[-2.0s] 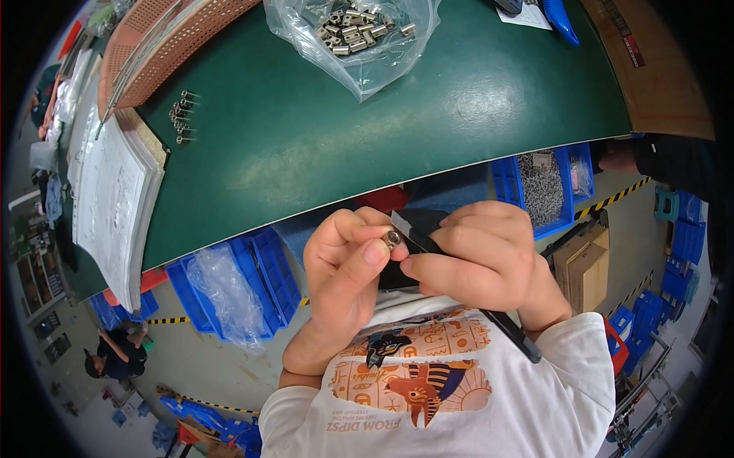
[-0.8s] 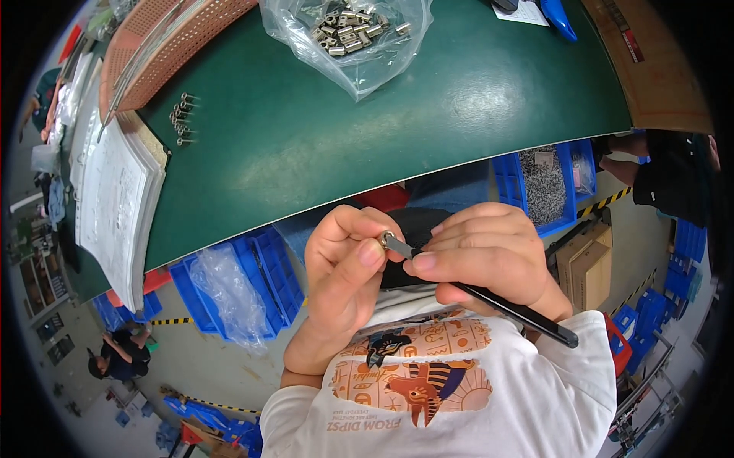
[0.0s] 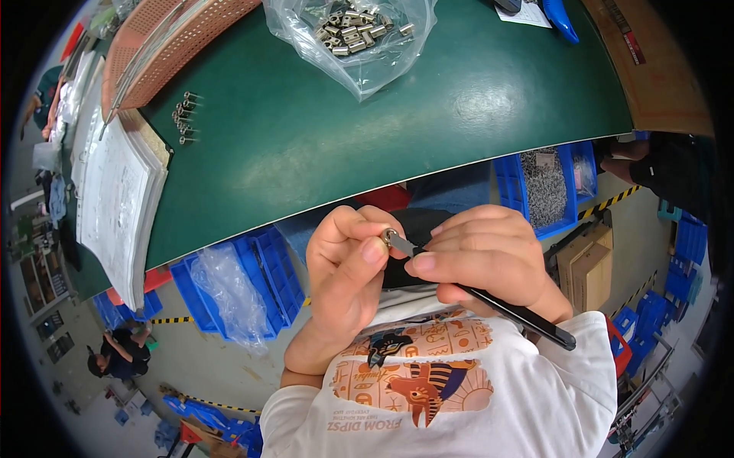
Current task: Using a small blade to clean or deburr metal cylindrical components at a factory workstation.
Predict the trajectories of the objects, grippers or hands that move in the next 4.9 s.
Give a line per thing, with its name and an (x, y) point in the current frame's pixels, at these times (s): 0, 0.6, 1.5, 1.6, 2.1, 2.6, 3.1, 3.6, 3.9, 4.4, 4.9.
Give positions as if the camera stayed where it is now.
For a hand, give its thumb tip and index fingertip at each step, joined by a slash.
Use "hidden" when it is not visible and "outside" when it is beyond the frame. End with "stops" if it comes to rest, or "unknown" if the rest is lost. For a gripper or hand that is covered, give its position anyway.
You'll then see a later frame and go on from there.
right hand: (428, 301)/(422, 259) (428, 304)/(422, 262) (422, 299)/(415, 261) (421, 296)/(416, 259) (421, 295)/(416, 260) (422, 291)/(418, 256) (425, 290)/(423, 252) (423, 297)/(416, 260) (421, 288)/(416, 254) (426, 307)/(417, 266) (418, 296)/(410, 262)

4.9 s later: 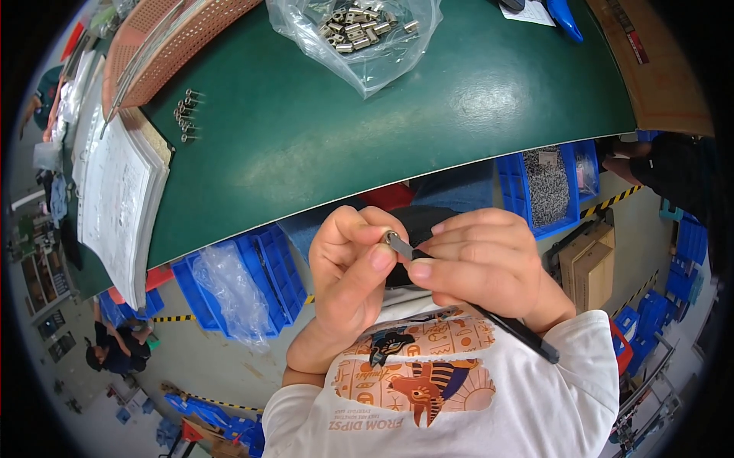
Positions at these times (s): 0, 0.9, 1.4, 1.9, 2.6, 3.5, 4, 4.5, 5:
black utility knife: (474, 301) (478, 302) (473, 301) (477, 302) (478, 301) (502, 196) (497, 189) (497, 210) (487, 241)
small metal cylinder: (389, 238) (389, 244) (386, 240) (387, 241) (390, 238) (400, 247) (405, 253) (399, 248) (403, 241)
left hand: (382, 255)/(375, 237) (383, 260)/(377, 240) (382, 254)/(371, 238) (384, 258)/(374, 239) (384, 252)/(376, 237) (382, 259)/(385, 241) (385, 263)/(391, 249) (385, 260)/(382, 244) (391, 255)/(383, 237)
right hand: (422, 295)/(415, 261) (425, 306)/(418, 265) (420, 297)/(414, 259) (422, 303)/(416, 265) (425, 298)/(417, 263) (475, 215)/(448, 210) (458, 217)/(436, 217) (445, 219)/(431, 223) (422, 225)/(410, 208)

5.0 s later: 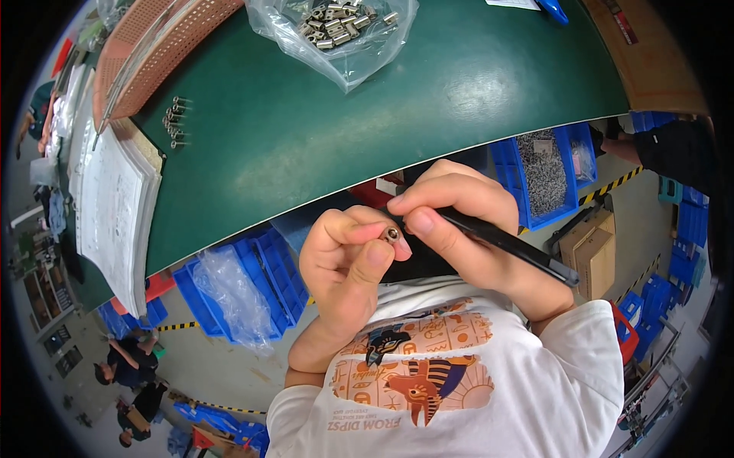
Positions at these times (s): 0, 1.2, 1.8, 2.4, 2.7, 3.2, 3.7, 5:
black utility knife: (479, 230) (470, 241) (462, 248) (455, 246) (448, 228) (479, 187) (509, 203) (477, 243)
small metal cylinder: (391, 235) (386, 223) (385, 226) (371, 221) (321, 200) (175, 158) (170, 152) (170, 152)
left hand: (381, 250)/(372, 232) (360, 229)/(375, 214) (361, 229)/(384, 205) (388, 235)/(356, 209) (325, 196)/(311, 191) (188, 156)/(179, 165) (336, 57)/(337, 47) (384, 243)/(358, 215)
right hand: (411, 218)/(398, 201) (399, 230)/(406, 216) (398, 240)/(404, 226) (391, 232)/(392, 215) (391, 210)/(387, 193) (429, 153)/(428, 136) (481, 178)/(483, 156) (424, 224)/(416, 199)

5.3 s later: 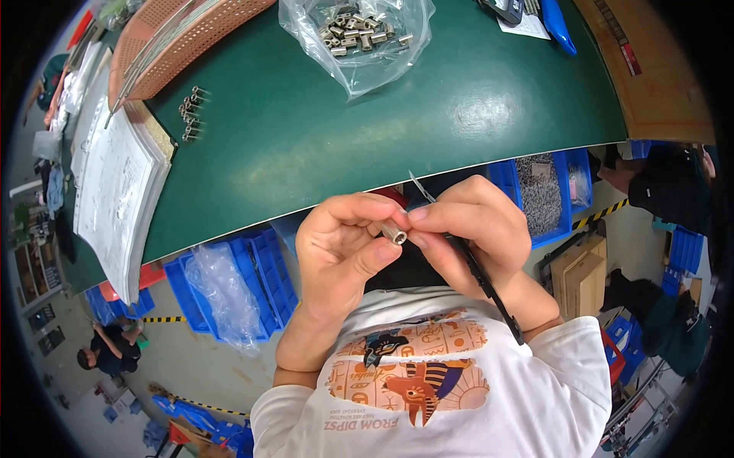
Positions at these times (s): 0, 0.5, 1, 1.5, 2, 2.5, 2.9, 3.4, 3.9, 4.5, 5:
black utility knife: (470, 258) (470, 256) (466, 257) (456, 244) (479, 235) (465, 271) (473, 273) (464, 280) (478, 274) (464, 285) (476, 282)
small metal cylinder: (393, 234) (394, 216) (394, 225) (394, 212) (386, 188) (383, 211) (387, 218) (383, 220) (388, 226) (384, 224) (387, 231)
left hand: (396, 253)/(382, 214) (381, 227)/(382, 187) (410, 247)/(395, 207) (403, 226)/(393, 206) (371, 201)/(372, 177) (364, 222)/(376, 200) (370, 230)/(377, 205) (367, 231)/(373, 214) (375, 238)/(374, 219) stops
right hand: (410, 230)/(413, 211) (404, 228)/(412, 205) (405, 231)/(411, 214) (406, 213)/(412, 205) (426, 209)/(435, 195) (415, 246)/(426, 235) (421, 254)/(430, 240) (415, 254)/(424, 245) (422, 264)/(432, 248) (429, 268)/(423, 244) (418, 271)/(428, 257)

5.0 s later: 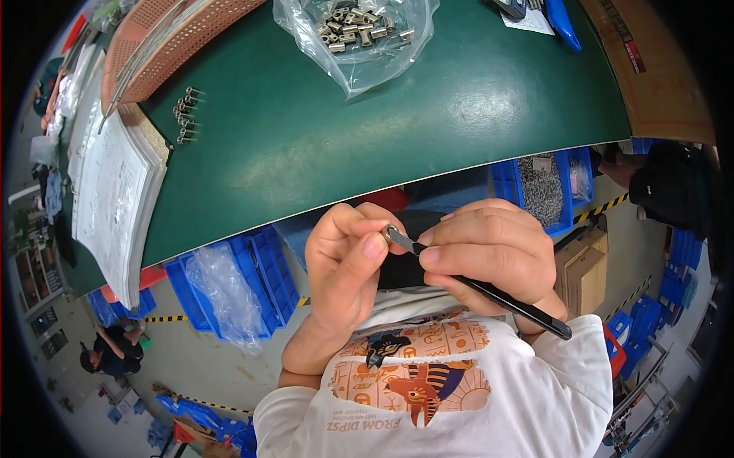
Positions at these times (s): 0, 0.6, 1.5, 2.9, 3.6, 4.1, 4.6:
right hand: (421, 275)/(431, 261) (421, 273)/(430, 260) (424, 272)/(432, 256) (430, 274)/(434, 258) (430, 273)/(439, 256) (433, 266)/(431, 244) (428, 274)/(433, 254)

